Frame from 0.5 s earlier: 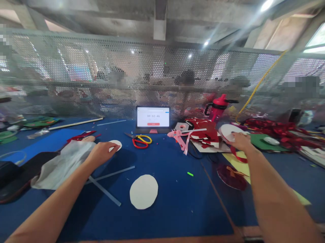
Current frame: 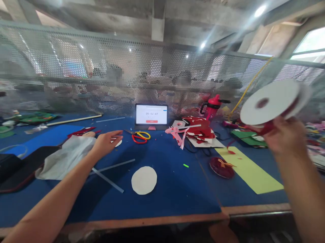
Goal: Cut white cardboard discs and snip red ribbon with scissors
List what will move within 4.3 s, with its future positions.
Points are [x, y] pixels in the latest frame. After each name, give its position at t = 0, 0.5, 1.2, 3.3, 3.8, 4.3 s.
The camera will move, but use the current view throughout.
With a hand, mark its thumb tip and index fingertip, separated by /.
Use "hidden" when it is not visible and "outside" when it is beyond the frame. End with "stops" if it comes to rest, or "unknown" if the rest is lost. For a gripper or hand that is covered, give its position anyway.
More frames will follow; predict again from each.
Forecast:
white spool of red ribbon: [271, 103] [173, 162] [141, 177] [153, 158] [136, 145] [128, 189]
length of red ribbon: hidden hidden hidden hidden [161, 170] [203, 145]
left hand: [123, 136]/[123, 132] outside/[180, 186] [146, 223]/[141, 172] [137, 147]/[146, 143] [119, 145]/[125, 135] [132, 161]/[138, 159]
right hand: [272, 116]/[273, 100] [189, 195]/[174, 161] [135, 241]/[138, 177] [177, 138]/[165, 135] [164, 153]/[155, 173] [214, 135]/[203, 146]

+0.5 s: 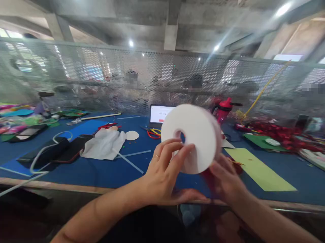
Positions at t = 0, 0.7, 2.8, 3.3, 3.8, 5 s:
white spool of red ribbon: [190, 138] [164, 152] [170, 145] [155, 134] [152, 164] [151, 149]
length of red ribbon: hidden hidden hidden [176, 154] [212, 134] hidden
left hand: [206, 207]/[196, 145] [171, 176]/[167, 145] [157, 135]/[164, 133] [143, 133]/[147, 127] [154, 145]/[159, 144] [143, 134]/[148, 128]
right hand: [200, 161]/[190, 140] [161, 191]/[160, 156] [190, 130]/[180, 128] [179, 141]/[170, 157] [221, 125]/[212, 135] unknown

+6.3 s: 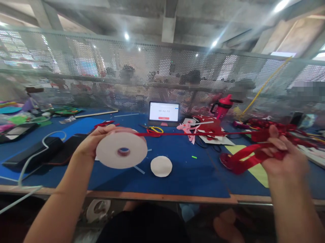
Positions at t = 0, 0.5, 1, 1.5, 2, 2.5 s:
white spool of red ribbon: [122, 149] [161, 143] [163, 157] [160, 165] [151, 168] [105, 181]
length of red ribbon: hidden hidden [183, 169] [181, 166] [189, 138] [280, 136]
left hand: [117, 131]/[118, 128] [163, 150]/[169, 138] [160, 173]/[167, 152] [160, 185]/[169, 168] [150, 172]/[156, 148] [90, 174]/[119, 153]

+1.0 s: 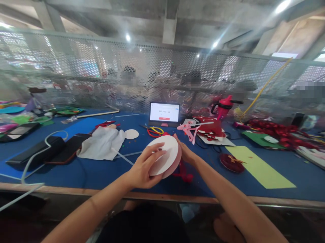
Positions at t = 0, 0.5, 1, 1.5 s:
white spool of red ribbon: [163, 157] [160, 165] [151, 167] [106, 179]
length of red ribbon: [183, 169] [181, 166] [188, 138] [279, 137]
left hand: [160, 172]/[167, 152] [160, 185]/[169, 168] [150, 172]/[156, 148] [91, 172]/[119, 152]
right hand: [172, 133]/[163, 141] [163, 141]/[164, 149] [195, 119]/[194, 129] [311, 119]/[311, 132]

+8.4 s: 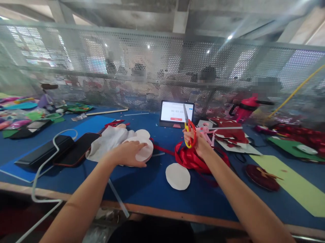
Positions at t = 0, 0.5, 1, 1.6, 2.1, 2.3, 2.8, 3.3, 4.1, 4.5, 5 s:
red and yellow scissors: [188, 130] [194, 143] [187, 159] [176, 160] [177, 159] [174, 161] [172, 161] [172, 160] [208, 142] [200, 140] [186, 138]
length of red ribbon: [197, 159] [201, 159] [201, 157] [203, 158] [204, 158] [204, 158] [206, 161] [205, 161] [210, 162] [199, 164] [198, 163]
left hand: [145, 162]/[148, 146] [157, 145]/[156, 143] [154, 129]/[153, 128] [161, 131]/[159, 131] [161, 129]/[160, 130] [165, 132]/[164, 133] [166, 132]/[165, 132] [165, 131]/[164, 132] [167, 137]/[169, 135] [149, 155]/[149, 139] [145, 156]/[151, 139]
right hand: [184, 132]/[183, 133] [195, 152]/[186, 147] [189, 174]/[185, 160] [185, 183]/[177, 161] [181, 183]/[182, 164] [177, 185]/[179, 165] [171, 167]/[178, 165] [172, 165]/[178, 164] [209, 152]/[206, 150] [200, 150]/[200, 149] [187, 142]/[188, 139]

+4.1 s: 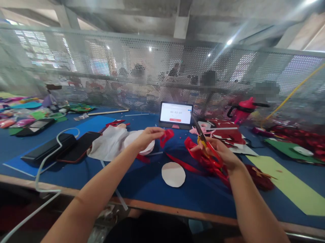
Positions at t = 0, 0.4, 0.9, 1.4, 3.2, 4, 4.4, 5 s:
red and yellow scissors: [203, 140] [195, 139] [183, 137] [164, 129] [163, 133] stops
white spool of red ribbon: [139, 143] [142, 142] [141, 142] [145, 135] [225, 125] stops
length of red ribbon: [205, 159] [195, 161] [194, 160] [194, 160] [194, 160] [195, 161] [219, 165] [215, 169]
left hand: [165, 135]/[166, 133] [148, 153]/[148, 138] [144, 154]/[150, 138] [142, 150]/[155, 132] [163, 139]/[166, 134] [162, 161]/[162, 162] [154, 129]/[152, 129] [145, 122]/[144, 124]
right hand: [204, 149]/[201, 148] [195, 147]/[195, 147] [184, 141]/[185, 138] [160, 130]/[161, 128] [288, 117]/[280, 111] [178, 163]/[177, 161] [205, 159]/[205, 152] [200, 164]/[202, 159]

